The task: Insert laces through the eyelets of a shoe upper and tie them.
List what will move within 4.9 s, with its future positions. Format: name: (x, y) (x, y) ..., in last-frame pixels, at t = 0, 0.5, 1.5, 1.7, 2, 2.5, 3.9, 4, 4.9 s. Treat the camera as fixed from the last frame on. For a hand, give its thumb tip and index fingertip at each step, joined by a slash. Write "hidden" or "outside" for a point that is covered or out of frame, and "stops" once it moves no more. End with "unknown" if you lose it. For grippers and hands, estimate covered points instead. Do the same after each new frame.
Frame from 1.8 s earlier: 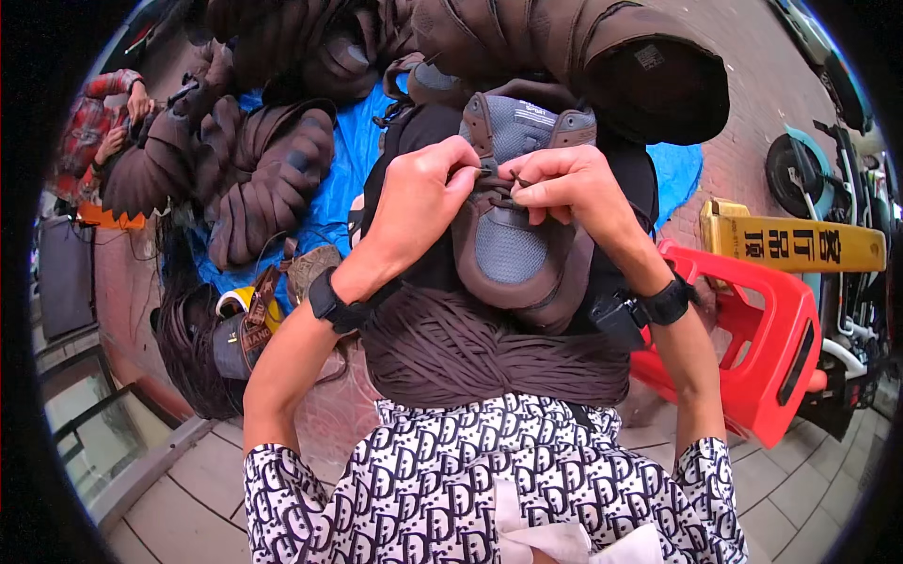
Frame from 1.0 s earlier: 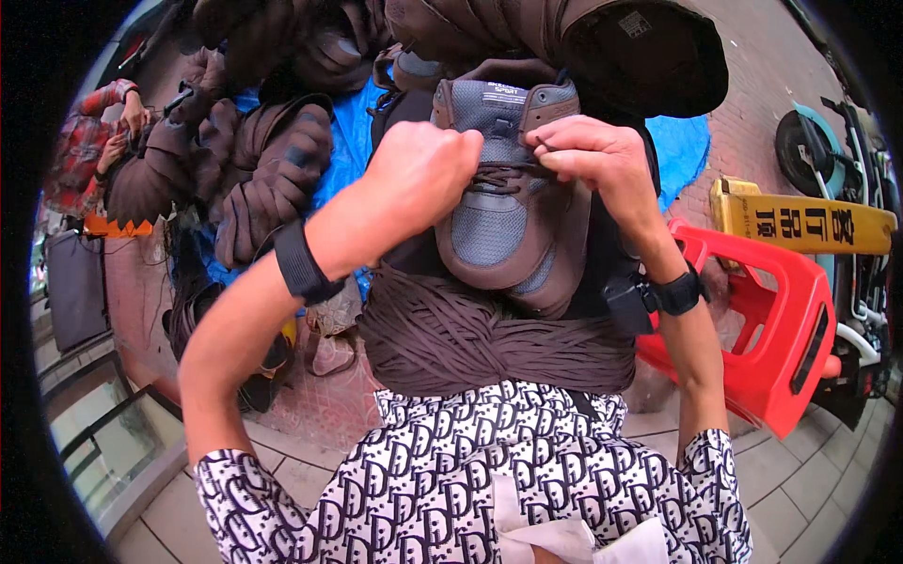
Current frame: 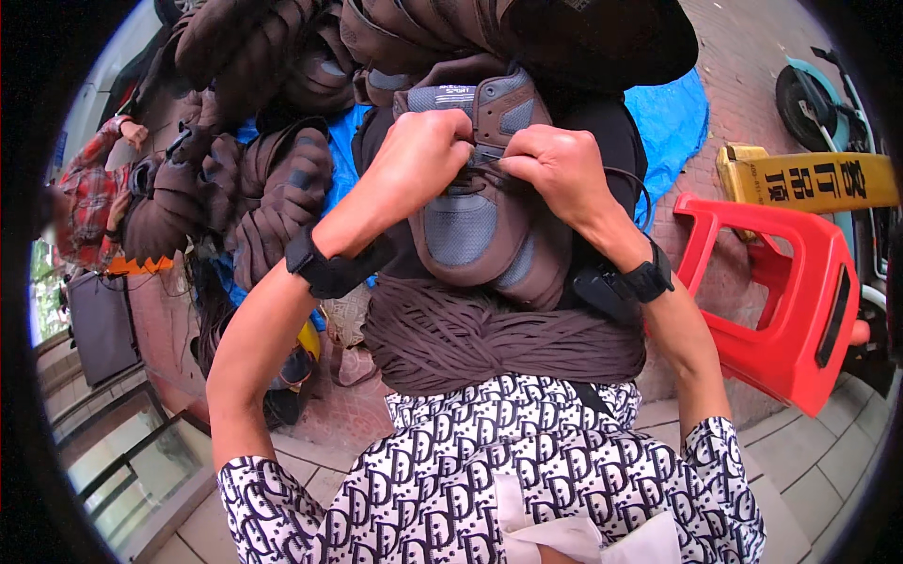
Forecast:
dark brown shoelace: (476, 173) (488, 171) (492, 182) (492, 181) (471, 181) (469, 157) (475, 176) (475, 176) (473, 163)
left hand: (469, 141)/(462, 132) (485, 143)/(477, 147) (497, 146)/(496, 147) (483, 162)/(483, 164) (428, 189)/(426, 194) (344, 188)/(364, 149) (441, 168)/(450, 156) (434, 173)/(450, 158) (423, 161)/(433, 142)
right hand: (506, 161)/(512, 156) (521, 154)/(530, 154) (512, 173)/(531, 168) (520, 169)/(535, 155) (491, 142)/(480, 122) (531, 101)/(519, 100) (489, 157)/(476, 146) (495, 154)/(482, 142) (493, 134)/(468, 113)

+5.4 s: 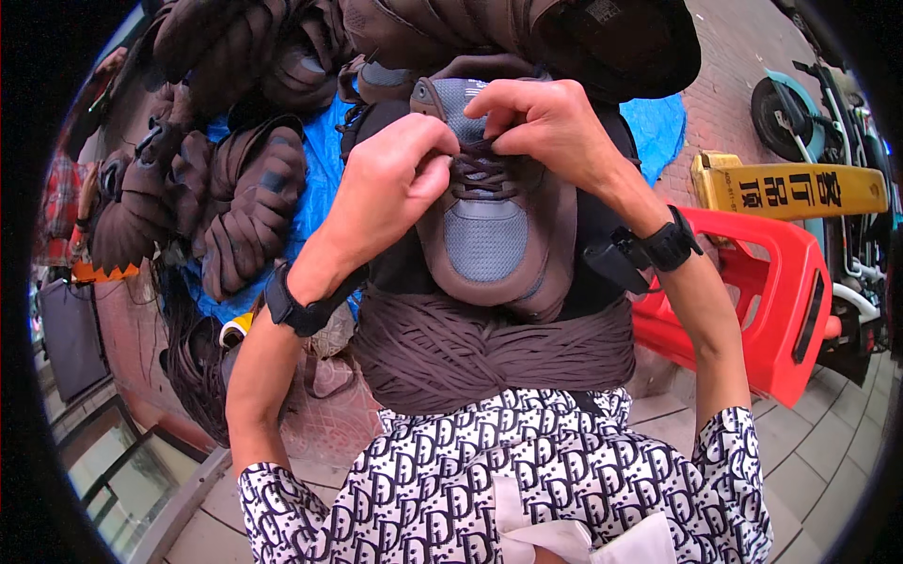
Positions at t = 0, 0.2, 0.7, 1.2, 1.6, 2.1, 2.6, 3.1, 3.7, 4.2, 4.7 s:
dark brown shoelace: (483, 173) (480, 173) (487, 168) (488, 173) (480, 168) (495, 164) (489, 173) (487, 172) (482, 175) (480, 184) (478, 191)
left hand: (440, 166)/(444, 149) (435, 160)/(448, 145) (421, 172)/(434, 152) (430, 152)/(431, 141) (398, 172)/(409, 159) (451, 196)/(461, 172) (458, 174)/(460, 161) (450, 182)/(457, 163) (434, 180)/(442, 168) (442, 196)/(456, 180) (443, 195)/(450, 187)
right hand: (500, 136)/(474, 111) (501, 141)/(475, 115) (555, 137)/(544, 120) (518, 143)/(521, 133) (548, 158)/(527, 126) (536, 178)/(523, 158) (528, 181)/(512, 160) (529, 178)/(514, 161) (530, 182)/(515, 161) (493, 167)/(489, 156) (479, 158)/(459, 151)

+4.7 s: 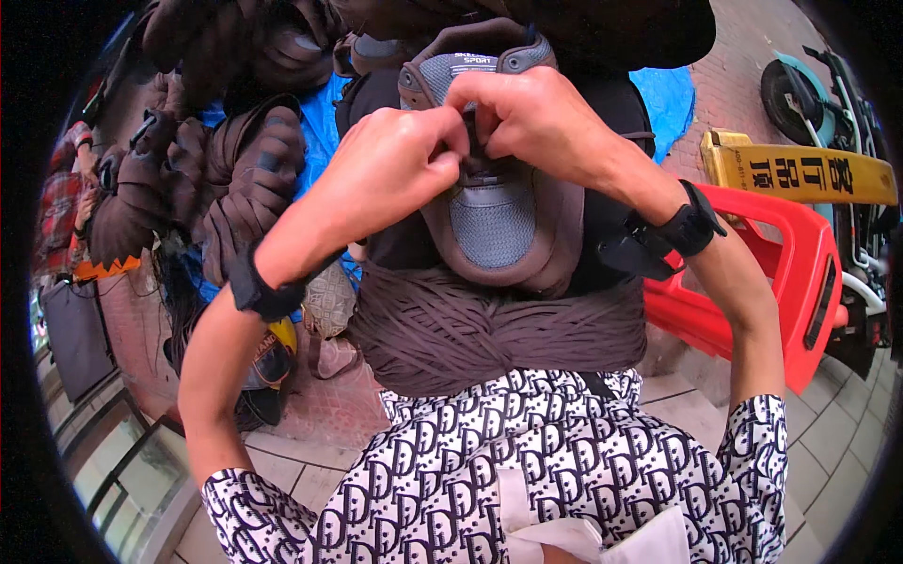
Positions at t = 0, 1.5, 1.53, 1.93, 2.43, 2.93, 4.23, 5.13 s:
dark brown shoelace: (481, 158) (503, 173) (503, 175) (502, 159) (491, 144) (492, 148) (487, 131) (483, 145)
left hand: (444, 162)/(451, 154) (462, 172)/(467, 173) (462, 177)/(467, 178) (465, 155)/(478, 133) (426, 153)/(442, 120) (439, 139)/(444, 125) (361, 85)/(384, 64) (170, 137)/(177, 124)
right hand: (482, 123)/(460, 116) (506, 134)/(470, 108) (504, 134)/(471, 111) (533, 140)/(488, 99) (572, 133)/(557, 91) (538, 129)/(516, 97) (634, 51)/(619, 32) (783, 119)/(780, 106)

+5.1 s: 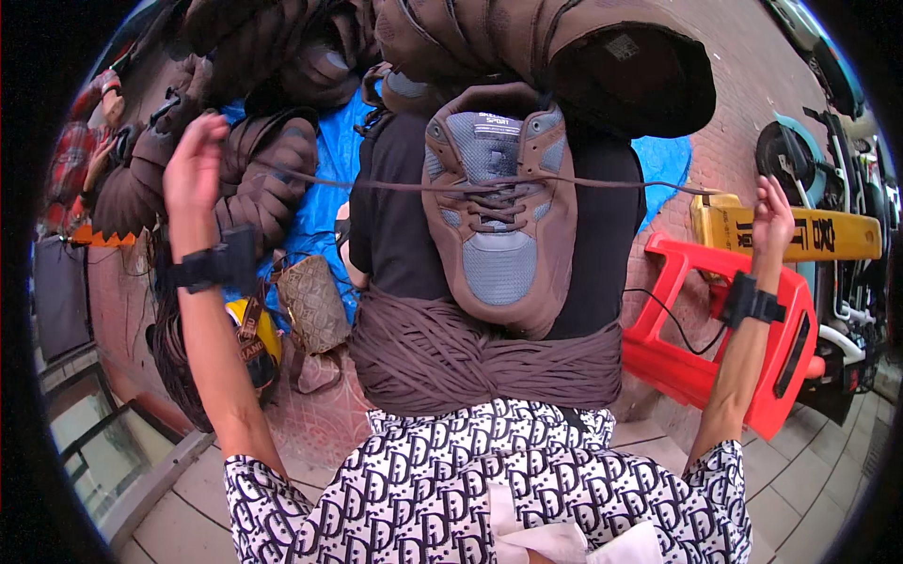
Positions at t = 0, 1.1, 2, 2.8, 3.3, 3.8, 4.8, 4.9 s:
brown and grey mesh shoe upper: (495, 209) (492, 207) (469, 199) (513, 195) (502, 213) (480, 202) stops
dark brown shoelace: (495, 195) (485, 211) (488, 196) (513, 193) (501, 204) (489, 202) stops
left hand: (200, 125)/(209, 114) (445, 188)/(458, 162) (486, 157)/(481, 148) (528, 164)/(525, 160) (497, 181)/(507, 173) (461, 138)/(464, 131) (464, 164)/(470, 158) (462, 163)/(468, 159)
right hand: (770, 184)/(769, 171) (511, 186)/(505, 180) (532, 169)/(539, 167) (560, 171)/(564, 158) (533, 187)/(536, 178) (503, 180)/(504, 164) (503, 156)/(510, 140) (502, 154)/(510, 140)

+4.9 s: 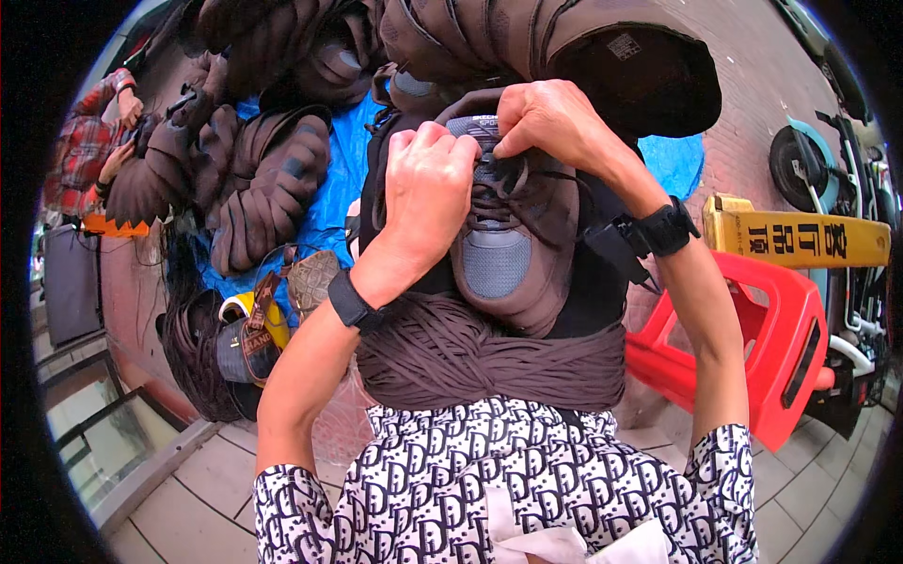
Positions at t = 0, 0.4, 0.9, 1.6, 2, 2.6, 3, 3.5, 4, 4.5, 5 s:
left hand: (467, 159)/(473, 155) (468, 162)/(470, 159) (470, 164)/(475, 158) (472, 154)/(477, 144) (475, 156)/(484, 133) (474, 151)/(488, 124) (482, 169)/(495, 144) (483, 172)/(500, 140) (482, 166)/(495, 135) (478, 156)/(487, 127) (491, 167)/(493, 154)
right hand: (507, 150)/(516, 137) (501, 152)/(503, 133) (495, 153)/(496, 133) (494, 145)/(499, 131) (499, 148)/(502, 131) (509, 141)/(511, 127) (515, 175)/(511, 160) (507, 177)/(505, 166) (526, 195)/(520, 191) (533, 214)/(523, 195) (494, 189)/(519, 188)

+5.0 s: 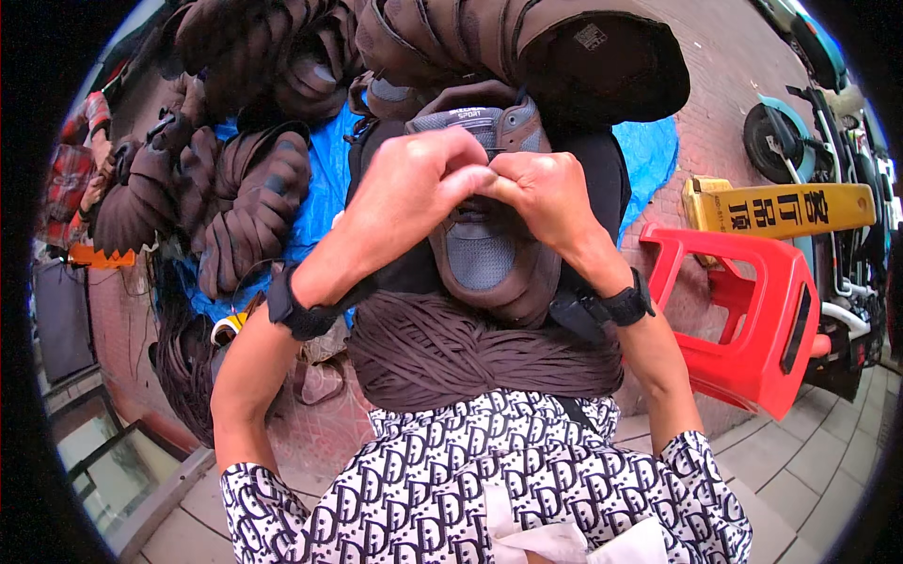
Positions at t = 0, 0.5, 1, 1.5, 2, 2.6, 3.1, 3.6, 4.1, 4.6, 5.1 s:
dark brown shoelace: (477, 207) (477, 192) (474, 193) (475, 192) (475, 194) (474, 195) (473, 197) (478, 194) (475, 196) (483, 194) (487, 184)
left hand: (470, 164)/(472, 152) (457, 135)/(459, 102) (455, 157)/(459, 129) (454, 153)/(455, 128) (458, 153)/(463, 128) (459, 151)/(464, 124) (459, 153)/(469, 123) (466, 154)/(472, 128) (467, 163)/(482, 133) (482, 160)/(491, 137) (447, 149)/(457, 129)
right hand: (475, 186)/(499, 184) (496, 170)/(503, 164) (505, 157)/(514, 162) (502, 162)/(511, 171) (488, 165)/(496, 160) (481, 168)/(487, 157) (486, 161)/(488, 158) (490, 165)/(493, 148) (483, 167)/(489, 159) (501, 160)/(505, 154) (519, 143)/(511, 138)

